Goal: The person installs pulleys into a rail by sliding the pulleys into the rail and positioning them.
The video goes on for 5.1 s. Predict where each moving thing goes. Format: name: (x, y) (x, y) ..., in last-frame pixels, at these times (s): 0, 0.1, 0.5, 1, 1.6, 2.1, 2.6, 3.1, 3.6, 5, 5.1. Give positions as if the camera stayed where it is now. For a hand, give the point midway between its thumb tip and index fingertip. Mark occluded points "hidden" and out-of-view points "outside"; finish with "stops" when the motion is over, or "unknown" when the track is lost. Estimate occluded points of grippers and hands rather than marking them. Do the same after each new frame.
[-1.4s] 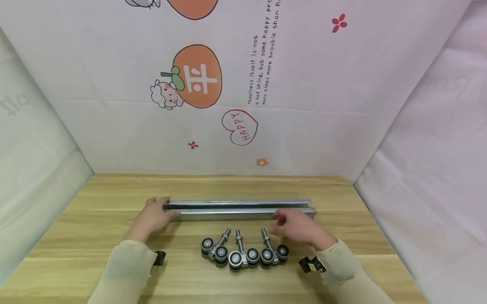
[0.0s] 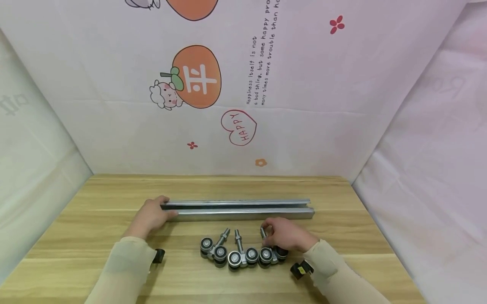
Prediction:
metal four-wheel pulley with bolt: (270, 251) (270, 251) (275, 248) (275, 246) (276, 244) (276, 242) (275, 239) (274, 235) stops
right hand: (266, 237) (266, 237) (270, 234) (270, 230) (273, 225) (273, 220) (274, 216) (275, 212) (279, 218) (279, 226) (281, 225)

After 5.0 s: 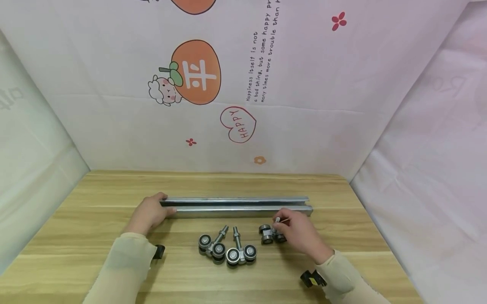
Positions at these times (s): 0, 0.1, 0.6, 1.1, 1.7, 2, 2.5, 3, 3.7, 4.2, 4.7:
metal four-wheel pulley with bolt: (272, 232) (274, 232) (284, 231) (291, 230) (301, 228) (309, 228) (325, 224) (341, 218) (349, 212) (344, 209) (333, 208)
right hand: (278, 223) (280, 223) (290, 222) (297, 220) (309, 219) (317, 218) (334, 214) (351, 208) (359, 201) (354, 198) (341, 196)

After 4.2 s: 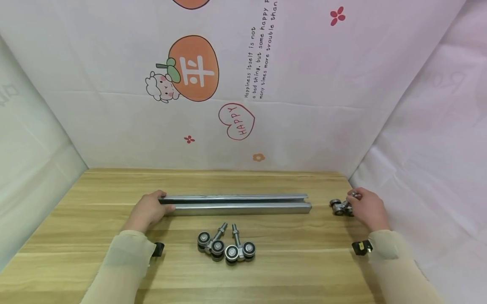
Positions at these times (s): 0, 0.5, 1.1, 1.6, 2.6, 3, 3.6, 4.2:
metal four-wheel pulley with bolt: (343, 206) (332, 205) (319, 203) (316, 203) (303, 198) (285, 198) (266, 199) (245, 198)
right hand: (352, 195) (340, 193) (327, 192) (323, 192) (307, 192) (289, 194) (270, 195) (250, 197)

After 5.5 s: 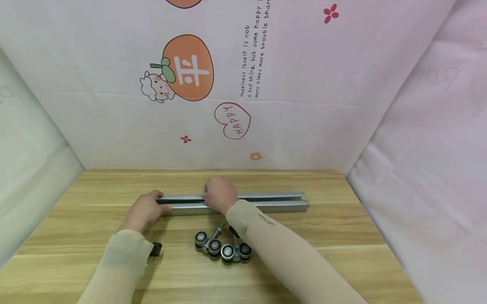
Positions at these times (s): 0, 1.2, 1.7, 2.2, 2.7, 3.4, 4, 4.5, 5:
metal four-wheel pulley with bolt: (205, 196) (165, 197) (157, 196) stops
right hand: (210, 198) (172, 197) (165, 196) (160, 195) (160, 196) (216, 178) (240, 208) (242, 227) (235, 230)

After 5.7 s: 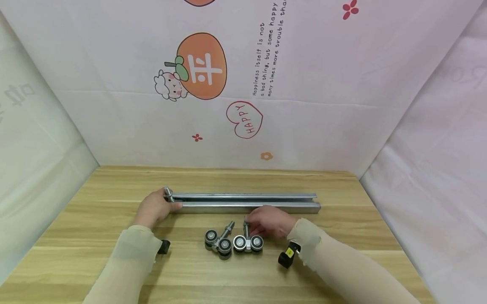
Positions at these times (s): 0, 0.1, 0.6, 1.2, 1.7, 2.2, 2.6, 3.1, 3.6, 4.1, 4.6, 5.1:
metal four-wheel pulley with bolt: (248, 241) (248, 239) (250, 240) (252, 237) (251, 236) (252, 236) (256, 235) (268, 233) (284, 230) (303, 228) (326, 224) (346, 221)
right hand: (249, 222) (250, 221) (251, 219) (253, 215) (257, 226) (256, 226) (259, 228) (272, 225) (288, 223) (309, 219) (333, 216) (355, 213)

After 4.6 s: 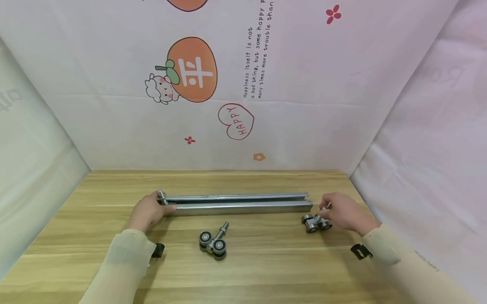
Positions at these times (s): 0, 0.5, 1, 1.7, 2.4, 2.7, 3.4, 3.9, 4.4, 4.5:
metal four-wheel pulley with bolt: (317, 220) (337, 217) (352, 212) (334, 204) (320, 202) (318, 202) (310, 199) (305, 198) (278, 196) (273, 195)
right hand: (324, 213) (345, 209) (360, 203) (342, 195) (328, 192) (325, 192) (314, 192) (308, 191) (281, 193) (277, 194)

